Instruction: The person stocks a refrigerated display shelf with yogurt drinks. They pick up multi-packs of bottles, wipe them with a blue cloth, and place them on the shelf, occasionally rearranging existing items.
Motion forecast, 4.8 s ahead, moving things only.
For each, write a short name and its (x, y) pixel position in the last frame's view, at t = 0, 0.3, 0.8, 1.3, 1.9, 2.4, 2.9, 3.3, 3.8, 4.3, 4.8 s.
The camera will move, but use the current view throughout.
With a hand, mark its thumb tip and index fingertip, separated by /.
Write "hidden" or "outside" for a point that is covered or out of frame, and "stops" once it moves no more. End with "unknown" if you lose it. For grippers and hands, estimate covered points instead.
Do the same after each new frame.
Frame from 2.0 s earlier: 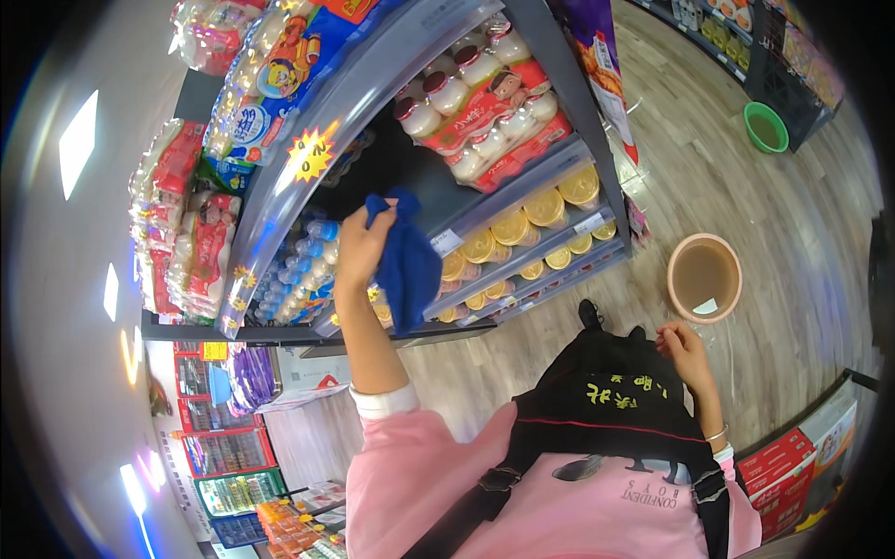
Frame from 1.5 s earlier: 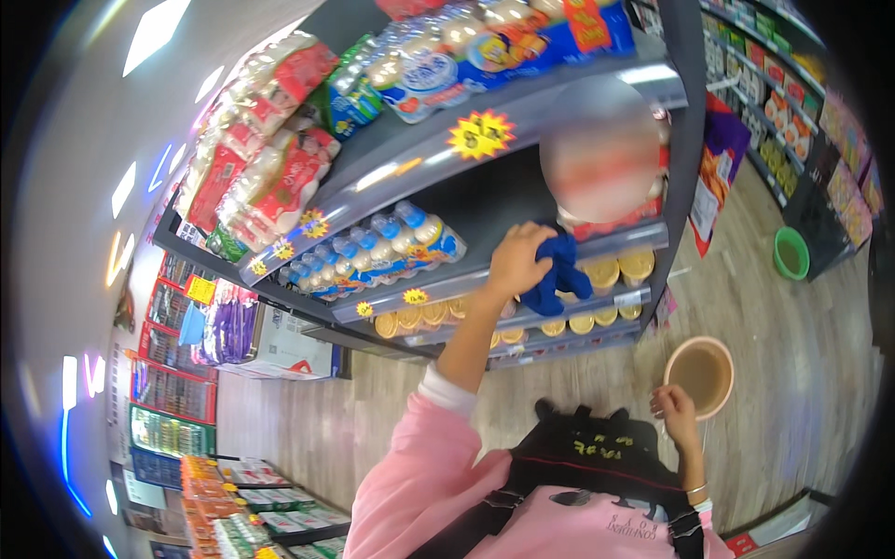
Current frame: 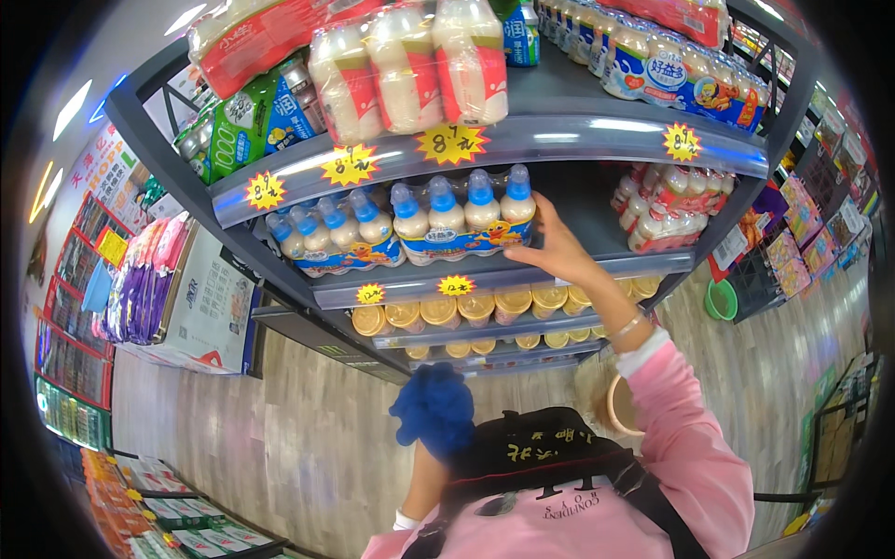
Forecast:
blue cloth: (435, 408) (440, 404) (492, 365) (449, 373) (442, 385) (498, 355) (526, 346) (545, 340) (542, 360) (538, 323) (493, 396)
red-wrapped yogurt drink multipack: outside outside outside outside outside (727, 15) (646, 370) (620, 384) (611, 364) (592, 390) (597, 211)
left hand: (431, 381)/(436, 387) (439, 381)/(451, 380) (471, 329)/(493, 330) (450, 356)/(463, 335) (432, 367)/(450, 350) (451, 342)/(491, 324) (558, 323)/(623, 316) (531, 351)/(578, 343) (566, 412)/(568, 388) (549, 310)/(533, 314) (469, 360)/(490, 371)
right hand: (511, 246)/(531, 196) (508, 239)/(530, 195) (596, 323)/(584, 334) (617, 94)/(600, 73) outside unknown

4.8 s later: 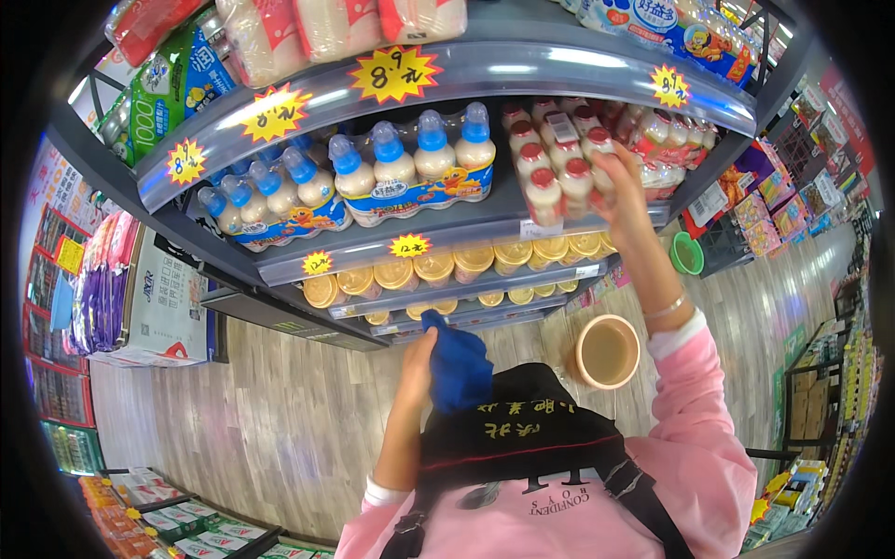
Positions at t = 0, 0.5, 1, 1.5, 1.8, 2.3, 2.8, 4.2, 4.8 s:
blue cloth: (457, 365) (441, 366) (447, 358) (434, 380) (423, 389) (446, 370) (456, 346) (525, 359) (515, 279)
red-wrapped yogurt drink multipack: (562, 159) (529, 131) (520, 132) hidden hidden hidden hidden (544, 102) (544, 102)
red-wrapped yogurt drink multipack: (147, 22) (147, 22) (147, 22) (147, 22) (147, 22) (147, 22) (147, 22) (686, 333) (650, 309)
left hand: (428, 327)/(452, 337) (411, 334)/(430, 341) (421, 327)/(442, 337) (404, 356)/(427, 362) (394, 369)/(416, 370) (417, 343)/(435, 348) (434, 310)/(459, 318) (502, 258)/(577, 255) (526, 310)/(539, 298)
right hand: (598, 155)/(607, 144) (537, 98)/(568, 109) (511, 139)/(525, 103) (476, 88)/(482, 76) (506, 105)/(520, 86) (522, 187)/(528, 166) unknown

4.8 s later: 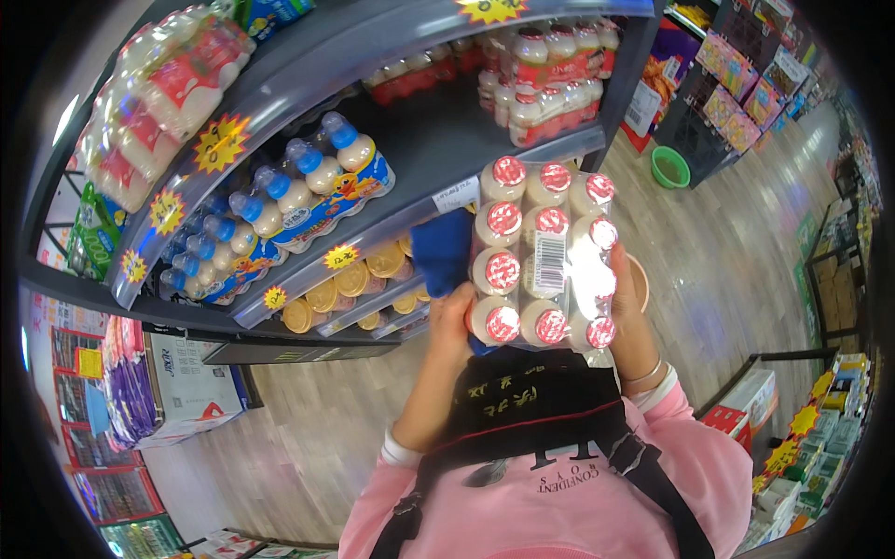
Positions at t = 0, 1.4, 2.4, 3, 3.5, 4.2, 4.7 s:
blue cloth: (445, 256) (427, 359) (424, 366) (404, 364) (410, 359) (386, 342) (337, 373)
red-wrapped yogurt drink multipack: (545, 257) (493, 305) (414, 96) hidden hidden hidden hidden
red-wrapped yogurt drink multipack: (164, 105) (164, 105) (164, 105) (164, 105) (164, 105) (159, 112) (335, 258)
left hand: (462, 284)/(479, 267) (419, 327)/(435, 300) (387, 354)/(411, 331) (365, 352)/(395, 323) (375, 348)/(400, 321) (334, 320)/(375, 282) (276, 328)/(314, 264)
right hand: (620, 245)/(570, 226) (549, 285)/(506, 274) (437, 42)/(424, 46) (437, 17)/(426, 21) (382, 120)/(378, 120) (205, 119)/(107, 100) (433, 342)/(378, 358)

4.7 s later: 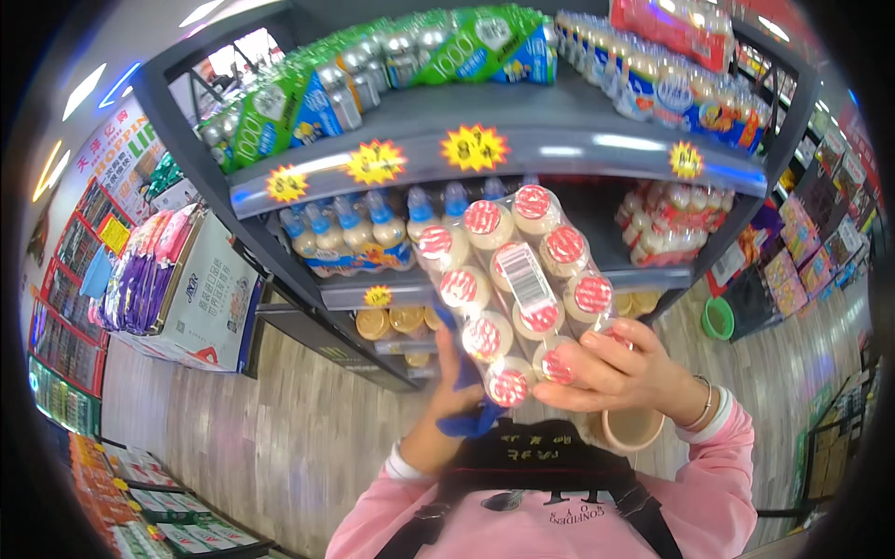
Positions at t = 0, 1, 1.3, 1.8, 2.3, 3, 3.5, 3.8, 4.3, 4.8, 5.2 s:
blue cloth: (468, 384) (541, 343) (518, 357) (533, 386) (532, 382) (488, 374) (432, 308) (442, 314) (471, 328) (506, 341) (524, 346)
red-wrapped yogurt drink multipack: (515, 291) (549, 417) (572, 397) (602, 263) (602, 242) (579, 205) (595, 205) stops
red-wrapped yogurt drink multipack: (671, 28) (671, 28) (671, 28) (671, 28) (671, 28) (671, 28) (671, 28) (671, 28) (678, 26) (639, 25) (661, 19)
blue-capped drink bottle multipack: (454, 203) (454, 203) (454, 203) (454, 203) (454, 203) (454, 203) (469, 219) (480, 224) (506, 216) stops
left hand: (421, 322)/(497, 287) (577, 380)/(564, 352) (556, 332)/(559, 324) (515, 355)/(530, 350) (511, 352)/(532, 350) (454, 347)/(480, 341) (419, 269)/(417, 265) (430, 272)/(405, 269) (443, 293)/(442, 280) (486, 309)/(489, 297) (510, 310)/(513, 300)
right hand: (555, 388)/(536, 381) (570, 412)/(562, 350) (609, 407)/(583, 347) (626, 280)/(636, 280) (589, 297)/(603, 250) (557, 217)/(568, 174) (507, 203)/(515, 169) (518, 213)/(532, 178) (727, 31)/(752, 8) (681, 4)/(686, 0) (705, 71)/outside

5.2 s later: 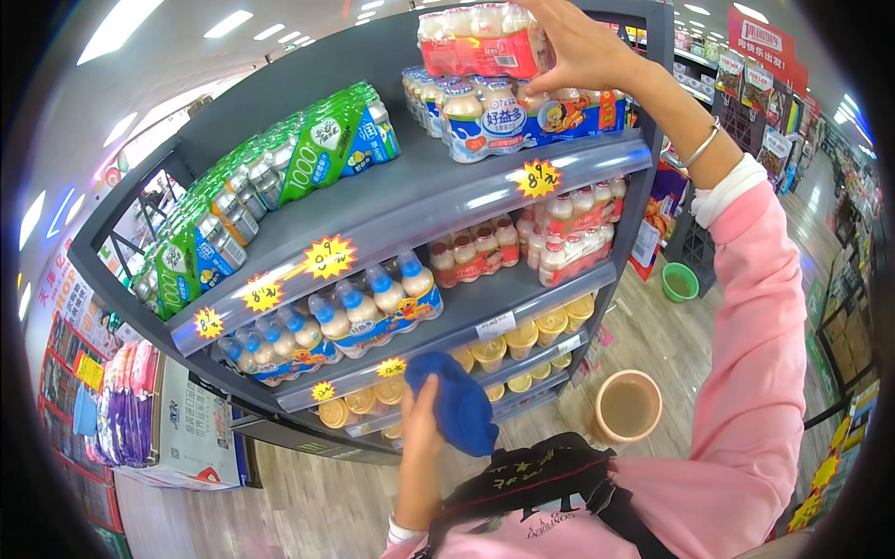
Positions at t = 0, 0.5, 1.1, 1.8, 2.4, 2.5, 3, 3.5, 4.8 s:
blue cloth: (456, 401) (451, 404) (444, 372) (530, 108) (611, 234) (607, 219) (537, 227) (465, 386) (464, 429)
red-wrapped yogurt drink multipack: (484, 41) (507, 46) (511, 48) (528, 49) (511, 166) (507, 166) (542, 222) (532, 363) (471, 226)
left hand: (429, 374)/(433, 363) (427, 377)/(430, 365) (425, 339)/(429, 322) (546, 72)/(544, 30) (626, 249)/(650, 213) (620, 244)/(648, 201) (561, 215)/(540, 145) (468, 310)/(463, 316) (457, 414)/(459, 402)
right hand: (529, 77)/outside (597, 14)/(609, 28) (578, 61)/(533, 75) (625, 73)/(558, 72) (638, 215)/(613, 174) (632, 216)/(610, 178) (578, 281)/(586, 211) (600, 372)/(566, 286) (484, 198)/(492, 185)

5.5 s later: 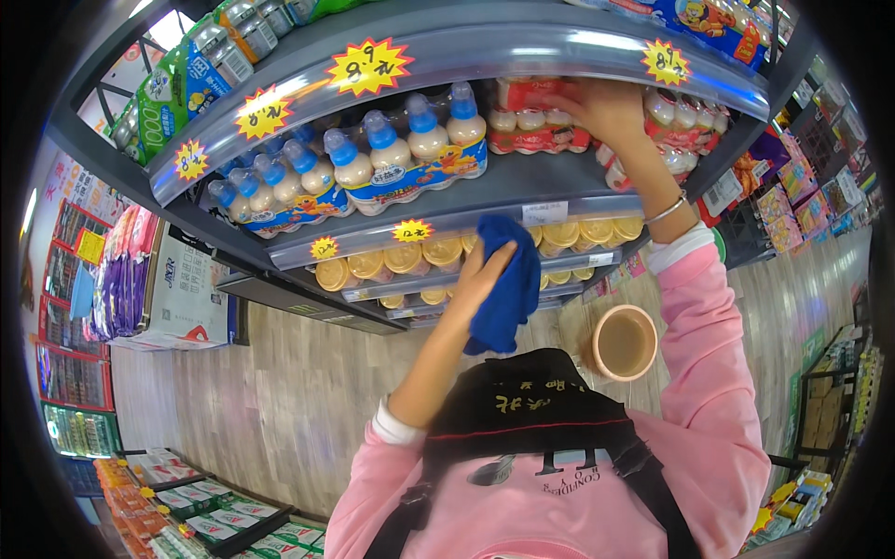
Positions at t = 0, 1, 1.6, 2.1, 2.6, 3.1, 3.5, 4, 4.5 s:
blue cloth: (505, 284) (525, 200) (529, 210) (533, 229) (534, 220) (541, 207) (543, 202) (541, 203) (540, 208)
red-wrapped yogurt drink multipack: (538, 133) (536, 131) (528, 134) (533, 152) (536, 150) (532, 143) (533, 142) (551, 146) (551, 146)
red-wrapped yogurt drink multipack: (543, 94) (541, 102) (534, 111) (530, 123) (530, 117) (532, 113) (526, 111) (531, 111) (542, 117)
left hand: (509, 244)/(510, 232) (518, 140)/(492, 132) (517, 150)/(487, 135) (532, 176)/(489, 158) (531, 172)/(486, 146) (527, 156)/(474, 135) (522, 154)/(472, 127) (523, 156)/(469, 126) (538, 167)/(490, 128)
right hand: (551, 95)/(567, 71) (559, 129)/(604, 105) (564, 116)/(592, 92) (580, 133)/(613, 109) (591, 117)/(610, 97) (593, 117)/(602, 103) (590, 118)/(597, 102) (539, 112)/(552, 83) (578, 111)/(581, 98)

